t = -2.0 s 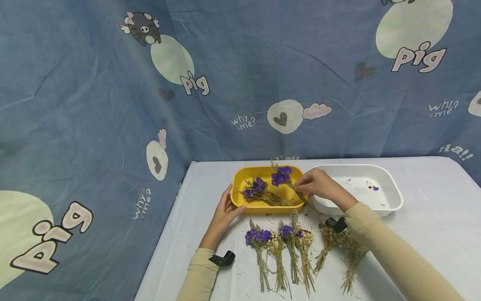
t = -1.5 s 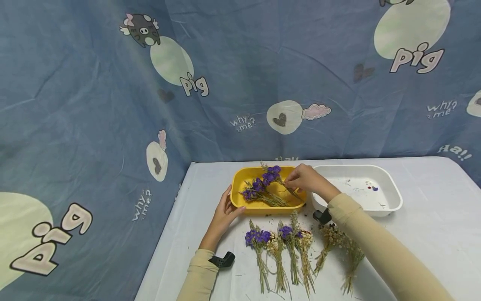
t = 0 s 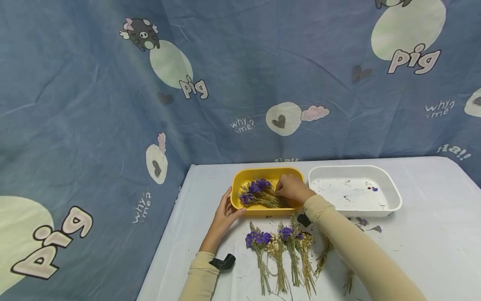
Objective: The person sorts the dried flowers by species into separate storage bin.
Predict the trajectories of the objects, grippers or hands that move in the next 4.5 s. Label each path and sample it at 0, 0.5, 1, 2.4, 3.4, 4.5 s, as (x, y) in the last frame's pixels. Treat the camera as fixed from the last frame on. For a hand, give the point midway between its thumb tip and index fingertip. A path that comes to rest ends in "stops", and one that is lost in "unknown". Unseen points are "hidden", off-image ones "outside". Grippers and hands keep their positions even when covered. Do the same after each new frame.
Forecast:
right hand: (269, 194) (269, 192) (274, 190) (285, 241) (285, 258) (287, 255)

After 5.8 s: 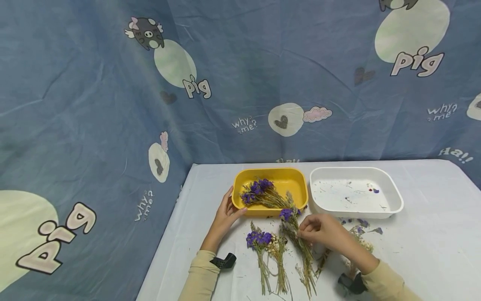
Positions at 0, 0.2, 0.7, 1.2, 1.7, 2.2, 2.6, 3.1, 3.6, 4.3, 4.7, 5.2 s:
purple dried flower bunch: (294, 224) (296, 217) (295, 207) (293, 195) (287, 185) (279, 186) (278, 189) stops
right hand: (291, 233) (292, 227) (291, 214) (290, 200) (283, 189) (275, 190) (275, 194) (275, 194) (275, 192) (277, 188) (274, 200) (263, 231)

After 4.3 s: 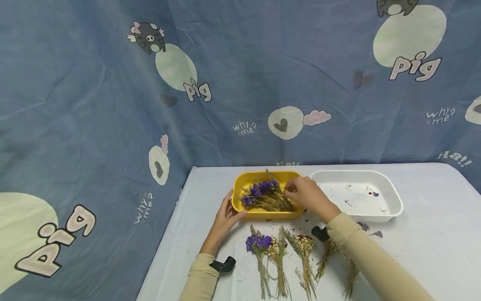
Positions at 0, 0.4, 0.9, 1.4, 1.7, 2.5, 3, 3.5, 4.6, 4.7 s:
purple dried flower bunch: (259, 253) (259, 253) (259, 253) (259, 253) (258, 253) (255, 256) (256, 251) (260, 242) (279, 200) (277, 200)
right hand: (276, 191) (274, 202) (263, 234) (257, 257) (256, 268) (256, 269) (257, 263) (262, 257) (280, 212) (279, 208)

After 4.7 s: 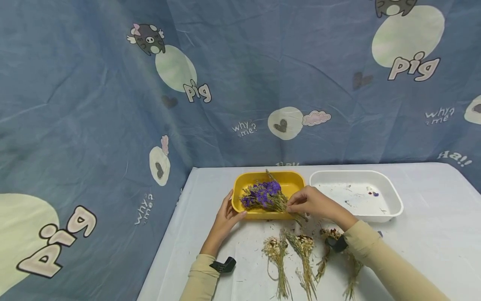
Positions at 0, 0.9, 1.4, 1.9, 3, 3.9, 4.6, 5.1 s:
purple dried flower bunch: (277, 201) (266, 199) (264, 200) stops
left hand: (232, 200) (232, 200) (232, 200) (232, 199) (263, 249) (274, 265) (272, 261) (269, 259)
right hand: (279, 208) (270, 201) (269, 207) (280, 187) (379, 193) (380, 198) stops

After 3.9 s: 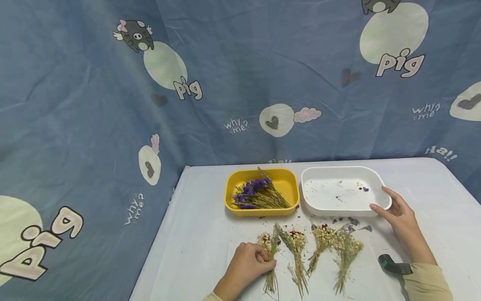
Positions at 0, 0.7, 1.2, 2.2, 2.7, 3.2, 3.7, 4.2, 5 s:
cream dried flower bunch: (270, 253) (270, 248) (269, 247) (270, 240) (271, 239) (273, 236) (282, 228) (295, 212) (313, 192)
left hand: (266, 261) (264, 257) (261, 256) (262, 251) (261, 251) (265, 247) (273, 237) (286, 221) (303, 200)

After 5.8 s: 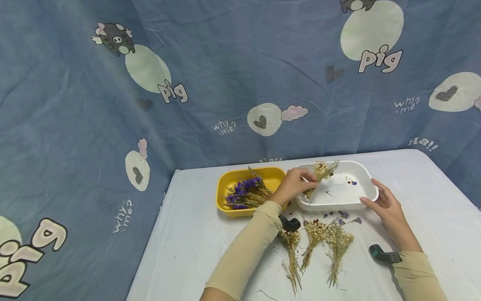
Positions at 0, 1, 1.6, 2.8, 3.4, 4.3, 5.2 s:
cream dried flower bunch: (319, 176) (324, 187) stops
left hand: (310, 183) (313, 191) (313, 190) (297, 192) (288, 226) (285, 256) (279, 247)

